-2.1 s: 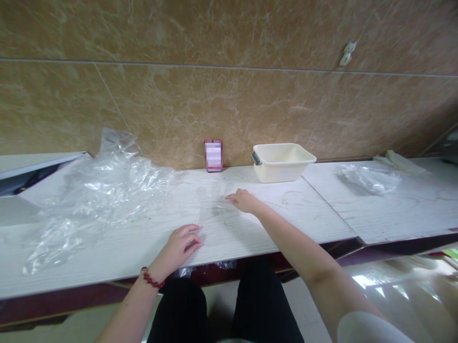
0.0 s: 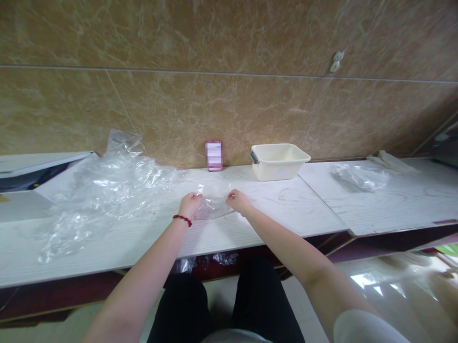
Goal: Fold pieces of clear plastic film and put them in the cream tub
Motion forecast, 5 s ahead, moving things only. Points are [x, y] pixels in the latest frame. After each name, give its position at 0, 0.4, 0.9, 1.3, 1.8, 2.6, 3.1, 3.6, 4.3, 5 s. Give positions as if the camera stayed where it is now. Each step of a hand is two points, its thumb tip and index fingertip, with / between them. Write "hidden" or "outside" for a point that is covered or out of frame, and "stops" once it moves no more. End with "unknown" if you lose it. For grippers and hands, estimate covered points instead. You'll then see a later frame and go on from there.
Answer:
left hand: [203, 195]/[201, 198] [205, 196]/[203, 197] [202, 200]/[199, 193] [203, 203]/[203, 197] [217, 207]/[216, 197] [214, 209]/[204, 196] [219, 210]/[212, 197] [225, 216]/[215, 202] unknown
right hand: [228, 201]/[228, 200] [231, 199]/[229, 196] [230, 201]/[230, 194] [231, 203]/[229, 197] [228, 199]/[227, 195] [224, 198]/[229, 188] [227, 197]/[233, 187] [236, 218]/[232, 218] stops

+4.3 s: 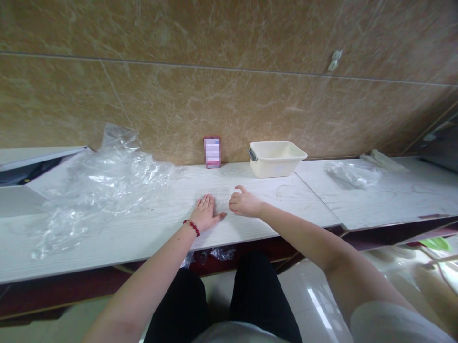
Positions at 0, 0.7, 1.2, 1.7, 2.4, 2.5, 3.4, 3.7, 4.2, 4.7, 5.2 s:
clear plastic film piece: [218, 203] [216, 200] [216, 200] [223, 199] [217, 192] [217, 193] [217, 186] [218, 185] stops
right hand: [233, 209]/[233, 210] [233, 210]/[232, 211] [232, 206]/[232, 207] [234, 189]/[230, 185] [226, 178]/[221, 182] [224, 185]/[220, 183] [227, 181]/[226, 181] [227, 180]/[229, 180] [228, 176]/[230, 176] [220, 189]/[222, 183] [229, 181]/[225, 181]

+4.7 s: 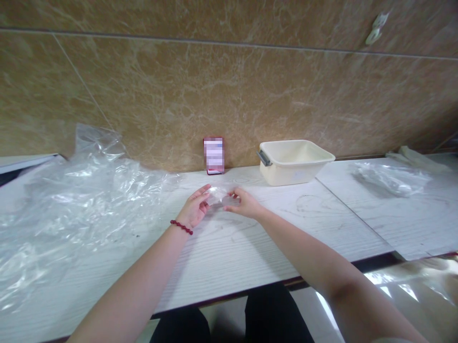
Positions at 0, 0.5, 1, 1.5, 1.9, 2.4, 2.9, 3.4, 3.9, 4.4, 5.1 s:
left hand: [210, 195]/[210, 186] [213, 197]/[211, 187] [212, 197]/[209, 186] [212, 197]/[209, 186] [215, 199]/[212, 188] [215, 209]/[216, 195] [217, 209]/[221, 196] [217, 212]/[216, 196] [212, 205]/[222, 189] [215, 196]/[215, 191] [226, 206]/[225, 192]
right hand: [226, 206]/[228, 197] [237, 194]/[232, 194] [233, 189]/[233, 191] [233, 191]/[232, 190] [234, 193]/[235, 188] [242, 197]/[240, 186] [214, 209]/[211, 198] [229, 199]/[231, 189] [226, 189]/[221, 193] [232, 190]/[231, 183] [227, 200]/[225, 193]

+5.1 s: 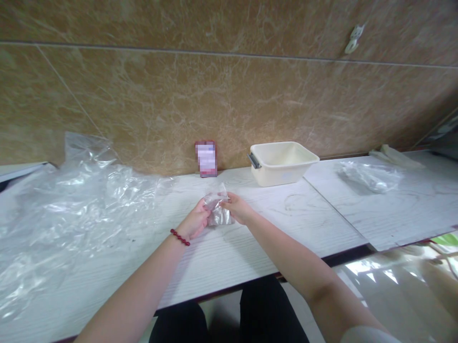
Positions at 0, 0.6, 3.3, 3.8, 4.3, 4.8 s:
left hand: [218, 209]/[217, 195] [215, 212]/[216, 194] [217, 205]/[218, 194] [216, 206]/[218, 197] [216, 205]/[217, 199] [210, 204]/[214, 197]

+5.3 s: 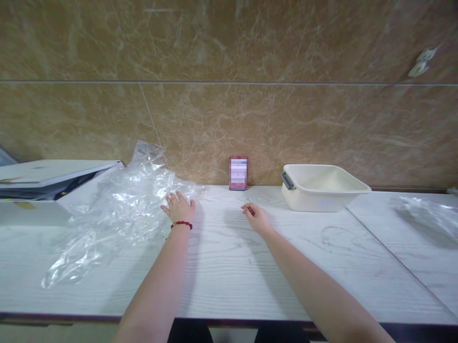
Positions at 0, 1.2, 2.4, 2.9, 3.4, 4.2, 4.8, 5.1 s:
clear plastic film piece: [179, 193] [190, 190] [234, 223] [232, 221] [227, 216] [229, 222] [243, 175] [247, 194]
left hand: [190, 200]/[177, 192] [205, 197]/[205, 194] [225, 216]/[230, 204] [224, 217]/[228, 200] [216, 214]/[221, 196] [225, 210]/[234, 200] [229, 165]/[224, 143] [233, 200]/[229, 182]
right hand: [245, 210]/[241, 210] [246, 210]/[242, 208] [254, 206]/[253, 197] [252, 215]/[251, 197] [265, 197]/[258, 196] [254, 210]/[251, 203] [263, 167]/[273, 148] [265, 205]/[270, 184]

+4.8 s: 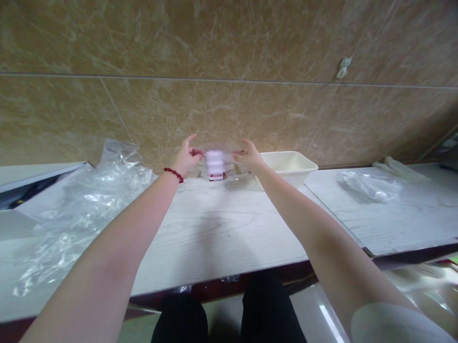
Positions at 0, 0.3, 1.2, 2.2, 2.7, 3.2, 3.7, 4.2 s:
clear plastic film piece: [217, 164] [221, 179] [223, 216] [221, 214] [224, 215] [228, 217] [231, 208] [232, 211]
left hand: [203, 156]/[197, 137] [209, 186]/[205, 171] [213, 220]/[218, 215] [186, 202]/[184, 195] [191, 202]/[189, 196] [209, 207]/[211, 200] [231, 200]/[233, 196] [236, 207]/[237, 211]
right hand: [233, 156]/[241, 139] [237, 187]/[241, 170] [241, 214]/[234, 210] [238, 196]/[243, 189] [251, 202]/[254, 200] [252, 200]/[251, 200] [247, 205]/[244, 196] [240, 211]/[237, 203]

